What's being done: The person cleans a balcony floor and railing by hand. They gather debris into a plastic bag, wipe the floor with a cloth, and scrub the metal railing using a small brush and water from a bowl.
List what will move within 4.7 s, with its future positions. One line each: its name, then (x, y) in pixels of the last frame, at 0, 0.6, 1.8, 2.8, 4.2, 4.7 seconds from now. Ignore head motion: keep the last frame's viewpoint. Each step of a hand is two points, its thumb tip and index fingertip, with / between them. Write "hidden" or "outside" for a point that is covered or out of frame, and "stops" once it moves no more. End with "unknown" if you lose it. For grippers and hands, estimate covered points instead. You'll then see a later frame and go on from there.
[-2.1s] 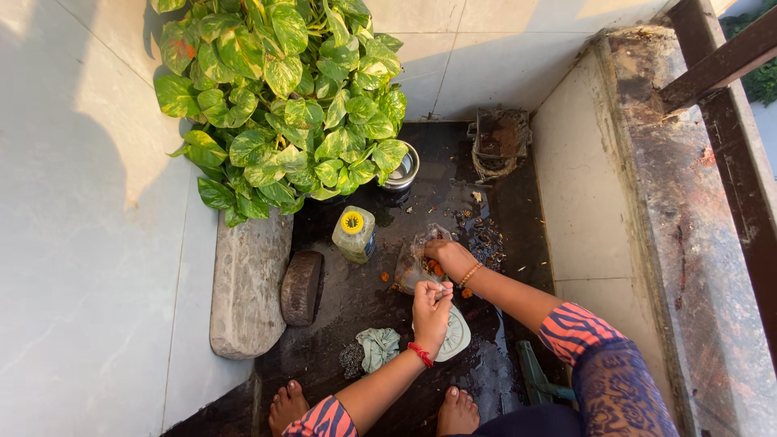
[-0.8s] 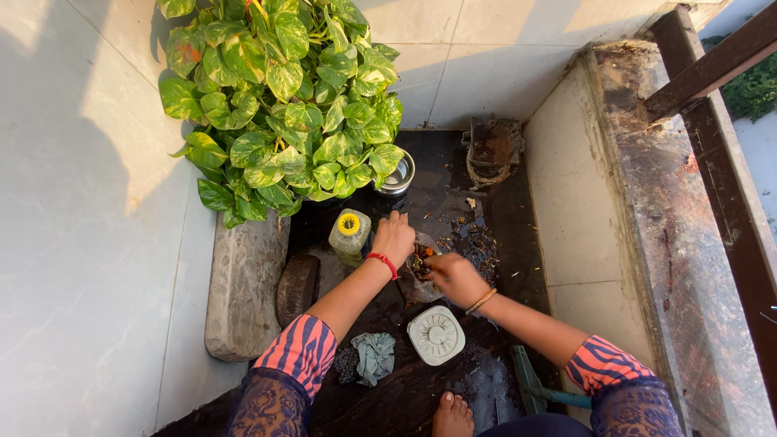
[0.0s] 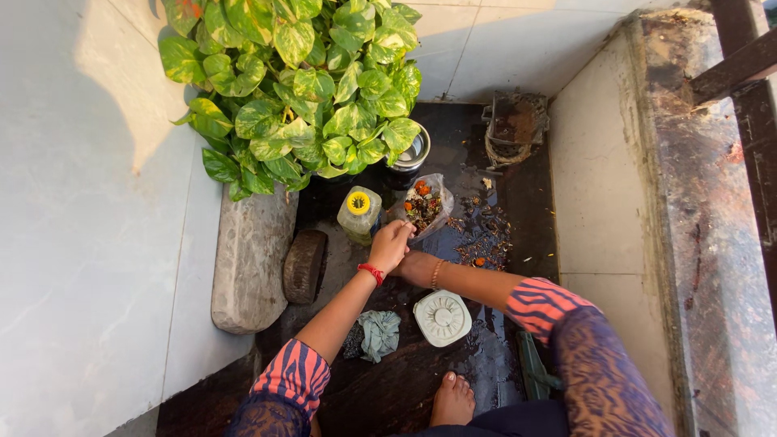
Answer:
clear plastic bag of debris: (424, 206) (417, 224) (411, 226) (404, 235) (402, 242) (400, 236)
left hand: (408, 227)/(413, 235) (397, 250)/(401, 249) (396, 252)/(395, 246) (383, 254)/(387, 254) (389, 257)/(389, 255) (382, 260)/(383, 257)
right hand: (404, 278)/(389, 277) (399, 243)/(398, 236) (469, 236)/(502, 213) (425, 204)/(421, 182) (493, 229)/(480, 223) (390, 277)/(381, 272)

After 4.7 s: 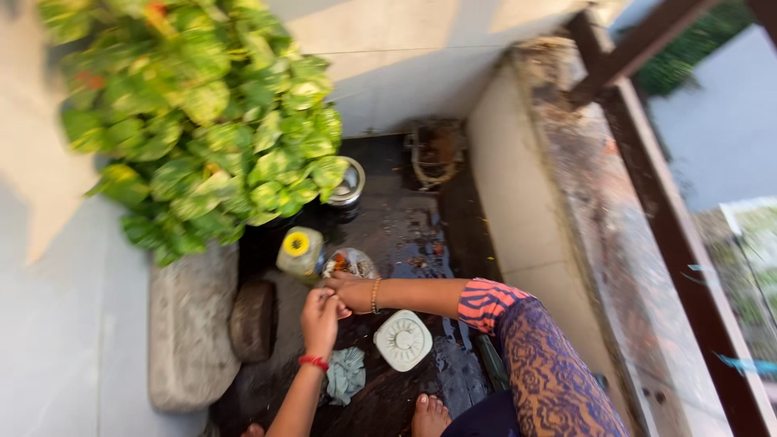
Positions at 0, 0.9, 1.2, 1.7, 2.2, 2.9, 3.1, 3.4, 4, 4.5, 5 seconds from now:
clear plastic bag of debris: (348, 267) (353, 277) (351, 277) (352, 281) (353, 270) (351, 279) (348, 276) (345, 273) (346, 274) (353, 273) (365, 287)
left hand: (336, 295)/(336, 292) (330, 296)/(333, 296) (330, 294)/(333, 294) (334, 293)/(337, 292) (330, 292)/(332, 290) (328, 293)/(332, 291) (327, 293)/(331, 290) (324, 289)/(327, 286) (327, 294)/(328, 291) (340, 287)/(342, 283) (353, 271)/(350, 285)
right hand: (347, 310)/(337, 307) (394, 223)/(415, 198) (374, 246)/(366, 229) (439, 253)/(430, 251) (350, 299)/(338, 299) (376, 255)/(379, 230) (410, 272)/(393, 264) (439, 248)/(433, 245) (357, 297)/(347, 294) (377, 273)/(381, 258) (390, 267)/(368, 269)

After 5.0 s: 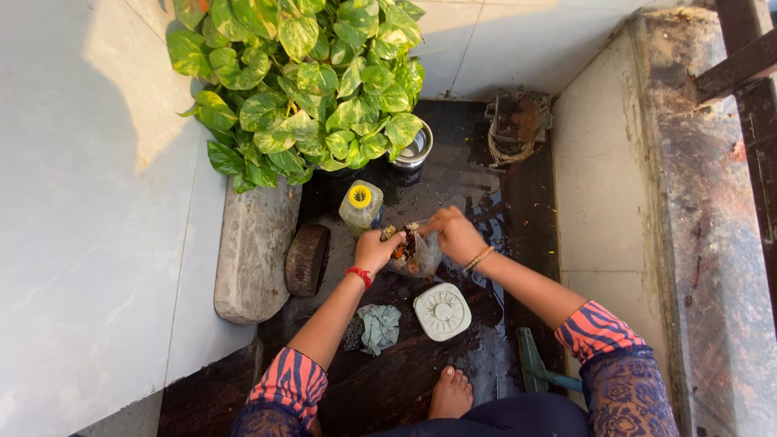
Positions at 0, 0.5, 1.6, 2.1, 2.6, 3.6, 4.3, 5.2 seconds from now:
clear plastic bag of debris: (412, 250) (416, 249) (403, 238) (338, 308) (149, 436) hidden hidden hidden
left hand: (404, 232)/(397, 245) (397, 245)/(386, 243) (385, 237)/(382, 246) (330, 334)/(320, 330) (282, 362)/(290, 352) (314, 338)/(312, 337) (329, 345)/(310, 338) (290, 326)/(284, 313)
right hand: (442, 237)/(420, 234) (445, 232)/(433, 217) (459, 223)/(455, 212) (453, 229)/(447, 218) (429, 208)/(422, 201) (462, 239)/(457, 232) (392, 243)/(414, 179) (344, 230)/(368, 190)

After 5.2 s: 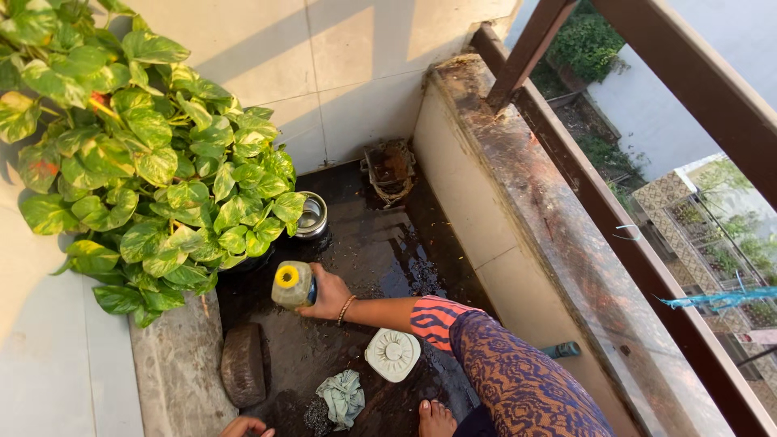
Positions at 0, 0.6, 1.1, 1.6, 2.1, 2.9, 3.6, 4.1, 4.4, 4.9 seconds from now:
plastic bottle with yellow cap: (294, 285) (315, 264) stops
square container with white lid: (392, 353) (392, 353) (415, 283) (462, 265) (455, 291) (439, 299) (380, 270) stops
green plastic bowl: hidden hidden hidden hidden hidden outside (515, 406) (452, 275) (449, 259) (449, 259)
crumpled grey-green cloth: (342, 397) (342, 397) (342, 397) (342, 397) (342, 397) (342, 397) (342, 397) (342, 397) (342, 397) (416, 359)
steel wool scrubber: (318, 415) (318, 415) (318, 415) (318, 415) (318, 415) (318, 415) (318, 415) (318, 415) (318, 415) (404, 351)
small steel pot: (306, 216) (306, 216) (306, 216) (306, 216) (306, 216) (306, 216) (306, 216) (306, 216) (306, 216) (336, 206)
dark scouring pad: hidden hidden hidden hidden hidden outside (516, 391) (457, 268) (451, 243) (451, 243)
left hand: (280, 424)/(270, 414) (359, 282)/(354, 271) (391, 267)/(387, 244) (433, 286)/(452, 239) (427, 278)/(448, 241) (421, 323)/(447, 299) (401, 266)/(409, 236) (376, 291)/(408, 247) (384, 258)/(391, 219) (355, 210)/(347, 206)
right hand: (302, 309)/(312, 265) (413, 309)/(401, 267) (411, 317)/(399, 267) (452, 283)/(475, 248) (441, 312)/(462, 269) outside (535, 427)/(536, 413) (467, 296)/(472, 289) (410, 343)/(404, 323) (418, 358)/(415, 337)

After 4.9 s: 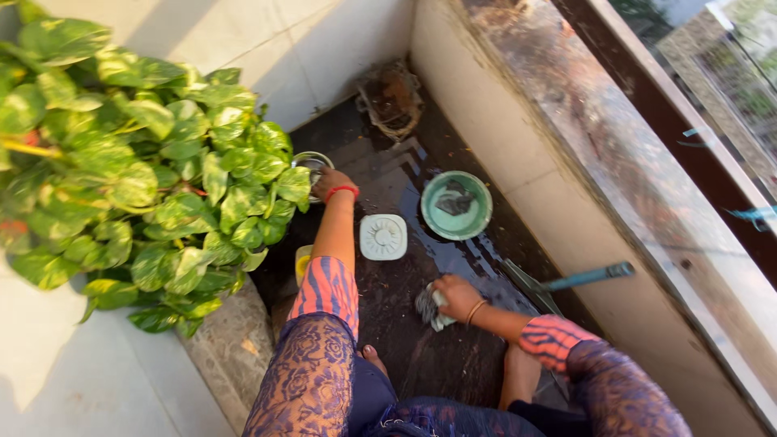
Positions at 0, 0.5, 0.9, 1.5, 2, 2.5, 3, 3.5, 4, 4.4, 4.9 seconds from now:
crumpled grey-green cloth: (439, 308) (465, 264) (506, 277) stops
steel wool scrubber: (426, 303) (465, 242) (492, 233) (515, 211) (446, 194) (453, 196) (460, 199) (451, 196) (461, 190) (474, 197) (521, 238)
small steel pot: (312, 176) (299, 178) (317, 191) (317, 191) (309, 186) (354, 176) (387, 163) (338, 174) (341, 178) (344, 180) (360, 179)
dark scouring pad: (455, 200) (455, 200) (455, 200) (467, 196) (416, 186) (362, 175) (397, 162) (339, 177) hidden hidden hidden
left hand: (336, 172)/(325, 169) (322, 177)/(318, 181) (373, 163)/(367, 161) (458, 204)/(461, 200) (352, 171)/(310, 170) (368, 195)/(367, 191) (391, 195)/(387, 184) (356, 179)/(354, 181) (364, 175)/(364, 177) (363, 178)/(352, 170) (380, 200)/(375, 189)
right hand: (441, 308)/(433, 289) (466, 264)/(483, 233) (502, 227)/(510, 224) (526, 206)/(531, 198) (440, 222)/(434, 196) (447, 181)/(445, 170) (438, 152)/(429, 141) (452, 201)/(443, 188) (443, 208)/(441, 187) (446, 203)/(441, 197) (471, 167)/(465, 170)

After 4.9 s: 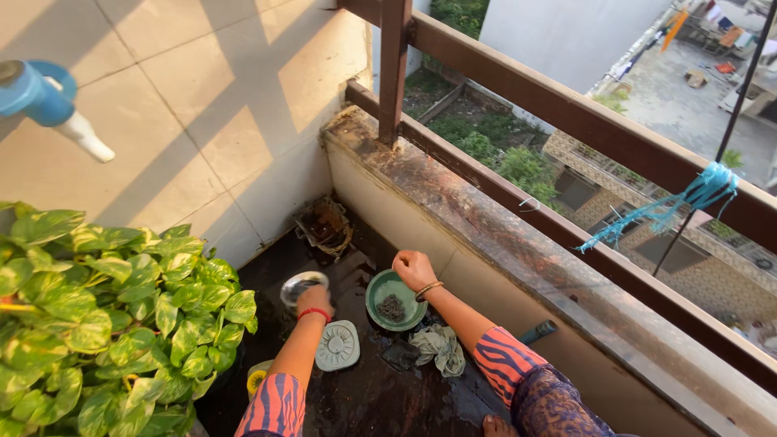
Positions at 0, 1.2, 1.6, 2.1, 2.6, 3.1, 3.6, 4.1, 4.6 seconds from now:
small steel pot: (305, 293) (296, 288) (299, 293) (299, 293) (291, 296) (343, 292) (318, 267) (314, 278) (311, 272)
dark scouring pad: hidden (295, 283) (333, 288) (382, 293) (291, 291) (304, 277) (318, 263) (314, 274) (311, 270)
left hand: (327, 308)/(322, 299) (313, 286)/(311, 286) (389, 306)/(370, 274) (387, 318)/(381, 291) (311, 298)/(308, 295) (373, 314)/(368, 286) (330, 281)/(330, 278) (337, 298)/(326, 291) (327, 291)/(325, 289)
right hand: (397, 262)/(394, 266) (432, 176)/(458, 180) (374, 202)/(381, 171) (388, 183)/(401, 161) (387, 183)/(401, 156) (353, 258)/(348, 251) (386, 178)/(369, 168) (405, 153)/(425, 144) (342, 159)/(348, 137)

